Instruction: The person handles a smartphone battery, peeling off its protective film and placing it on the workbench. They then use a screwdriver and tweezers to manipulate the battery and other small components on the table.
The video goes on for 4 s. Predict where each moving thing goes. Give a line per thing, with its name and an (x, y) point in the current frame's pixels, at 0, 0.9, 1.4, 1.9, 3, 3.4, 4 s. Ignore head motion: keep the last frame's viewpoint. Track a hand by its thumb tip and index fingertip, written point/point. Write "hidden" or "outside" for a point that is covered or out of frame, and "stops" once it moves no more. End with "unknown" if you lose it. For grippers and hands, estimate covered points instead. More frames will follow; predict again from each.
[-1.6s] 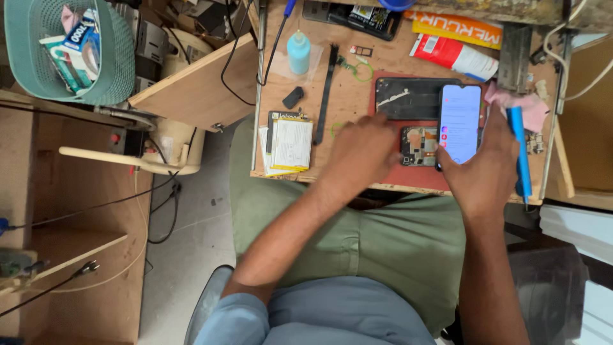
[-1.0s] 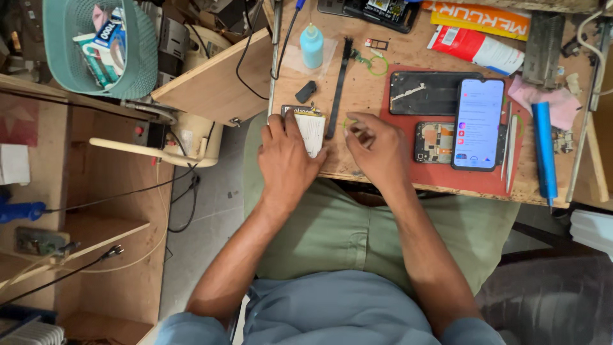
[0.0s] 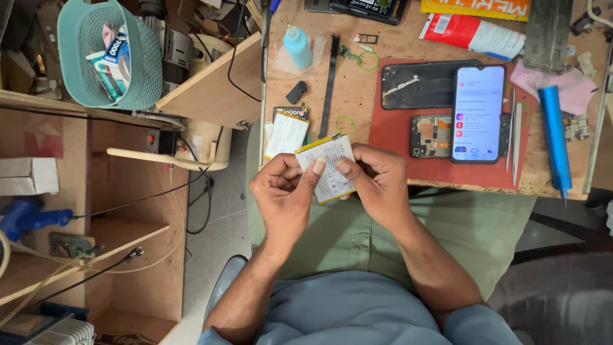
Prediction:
white phone battery with yellow edges: (328, 169) (315, 164) (318, 167) (321, 171) (354, 187) (350, 191) (343, 197)
left hand: (318, 164)/(313, 169) (300, 159)/(296, 168) (301, 163)/(298, 168) (307, 168)/(298, 175) (346, 194)/(334, 188) (341, 197)/(329, 195) (333, 194)/(326, 190)
right hand: (338, 164)/(335, 165) (354, 185)/(340, 144) (363, 188)/(347, 151) (355, 190)/(346, 154) (384, 172)/(386, 158) (389, 174)/(388, 168) (393, 182)/(384, 166)

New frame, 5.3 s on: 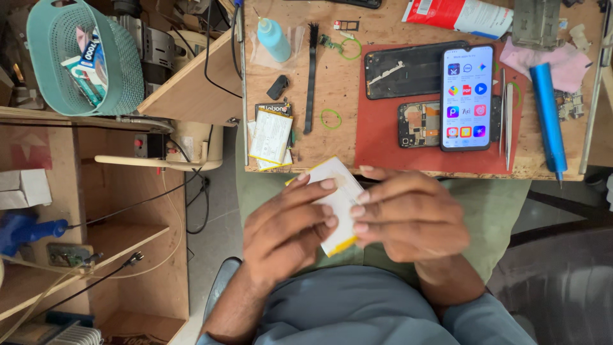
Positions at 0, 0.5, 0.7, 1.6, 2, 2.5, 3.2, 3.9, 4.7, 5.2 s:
white phone battery with yellow edges: (330, 205) (374, 284) (372, 271) (289, 176) (282, 169) (282, 169) (285, 167) (266, 183) (252, 177) (253, 177)
white phone battery with yellow edges: (271, 137) (271, 137) (271, 137) (271, 137) (271, 137) (271, 137) (271, 137) (271, 137) (275, 131) (313, 138)
black cleaning brush: (311, 79) (311, 79) (311, 79) (311, 79) (311, 79) (311, 79) (311, 79) (311, 79) (301, 61) (306, 71)
left hand: (338, 213)/(330, 223) (349, 293)/(347, 306) (338, 275)/(338, 284) (284, 175)/(292, 177) (261, 181)/(281, 171) (269, 183)/(272, 162) (273, 184)/(273, 161) (243, 187)/(260, 180) (238, 185)/(244, 174) (238, 185)/(244, 175)
right hand: (353, 232)/(356, 224) (394, 289)/(406, 290) (396, 278)/(403, 274) (307, 175)/(311, 172) (298, 164)/(300, 161) (297, 164)/(299, 159) (302, 163)/(304, 158) (293, 176)/(293, 168) (287, 157)/(277, 100) (320, 117)/(318, 101)

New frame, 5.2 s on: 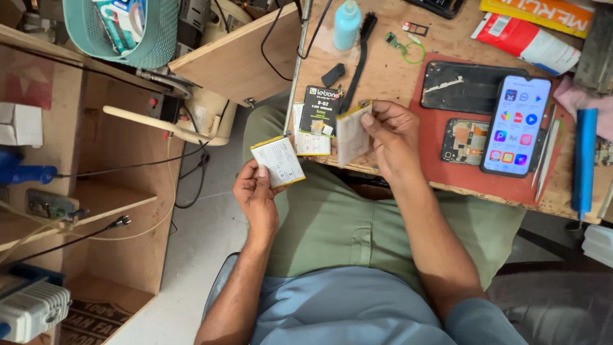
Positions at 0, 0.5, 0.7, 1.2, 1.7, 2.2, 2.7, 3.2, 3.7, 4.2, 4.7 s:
white phone battery with yellow edges: (353, 135) (370, 152) (372, 152) (377, 165) (366, 154) (373, 165) (376, 153) (393, 87) (390, 81) stops
black Lebone battery: (320, 111) (320, 111) (320, 111) (320, 111) (320, 111) (320, 111) (320, 111) (320, 111) (327, 111) (326, 122) (369, 151)
right hand: (363, 116)/(364, 100) (358, 122)/(358, 110) (362, 119)/(361, 120) (357, 129)/(357, 131) (360, 131)/(357, 116) (376, 135)/(363, 124) (377, 128)/(375, 108) (406, 66)/(424, 26) (340, 118)/(362, 90) (327, 130)/(342, 116) (377, 127)/(357, 131)

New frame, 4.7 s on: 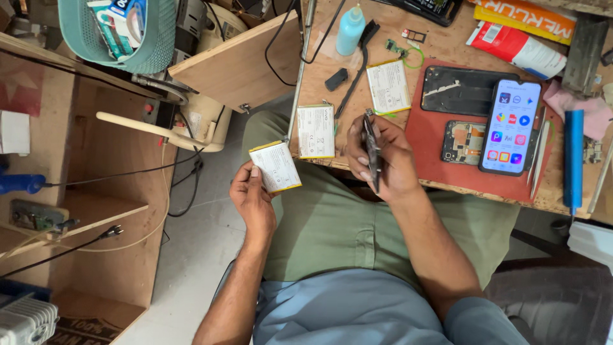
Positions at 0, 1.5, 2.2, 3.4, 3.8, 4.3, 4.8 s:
black Lebone battery: (372, 153) (382, 88) stops
grey-white battery with green tab: (316, 131) (316, 131) (328, 126) (317, 134) stops
left hand: (254, 170)/(264, 162) (252, 169)/(262, 161) (252, 171)/(261, 163) (267, 169)/(264, 172) stops
right hand: (376, 130)/(356, 133) (325, 108)/(332, 99) (359, 99)/(353, 97) (349, 106)/(343, 106) stops

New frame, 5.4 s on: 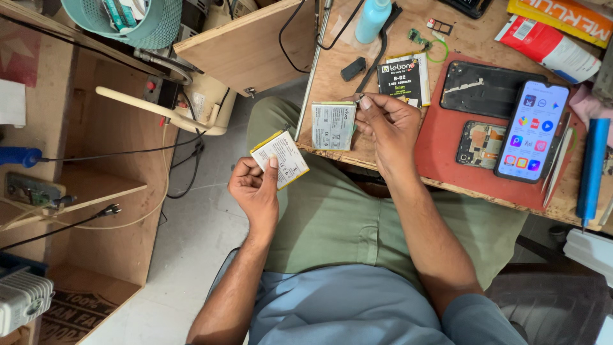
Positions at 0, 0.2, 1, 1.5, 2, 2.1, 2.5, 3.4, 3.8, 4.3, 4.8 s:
white phone battery with yellow edges: (280, 159) (280, 159) (280, 159) (296, 138) (334, 104) (334, 104) (341, 106) stops
grey-white battery with green tab: (333, 127) (333, 126) (329, 130) (413, 106) (490, 96) (490, 99) (488, 96) (391, 145) (402, 150) stops
metal tweezers: (558, 166) (558, 166) (558, 166) (558, 166) (558, 166) (558, 166) (558, 166) (558, 166) (545, 162) (559, 158) outside
left hand: (272, 159)/(269, 166) (272, 160)/(268, 167) (271, 161)/(268, 166) (289, 130)/(286, 120) (329, 100)/(337, 80) (329, 100)/(339, 77) (348, 136)/(345, 79) (372, 149)/(388, 118) (382, 152)/(405, 124) (434, 176)/(448, 145) (506, 187)/(521, 143)
right hand: (367, 101)/(360, 99) (367, 100)/(359, 97) (345, 116)/(351, 95) (435, 98)/(466, 62) (518, 96)/(557, 68) (515, 94)/(557, 66) (513, 94)/(552, 67) (559, 160)/(573, 147) (535, 183)/(547, 181) (552, 187)/(557, 179) (573, 193)/(607, 164)

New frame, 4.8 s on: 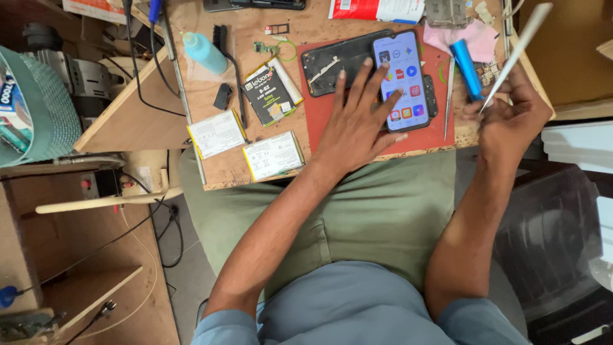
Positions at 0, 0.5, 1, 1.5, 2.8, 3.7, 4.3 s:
metal tweezers: (515, 56) (518, 57) (452, 45) (414, 20) (450, 47) (483, 48) (407, 121)
left hand: (407, 137)/(399, 90) (413, 141)/(404, 82) (416, 184)/(420, 134) (349, 218)/(346, 171) (283, 181)/(262, 143) (280, 182)/(263, 151) (282, 181)/(265, 148)
right hand: (489, 106)/(502, 66) (481, 104)/(495, 76) (444, 54)/(440, 64) (414, 40)/(414, 39) (447, 55)/(444, 60) (478, 52)/(471, 55) (388, 117)/(402, 112)

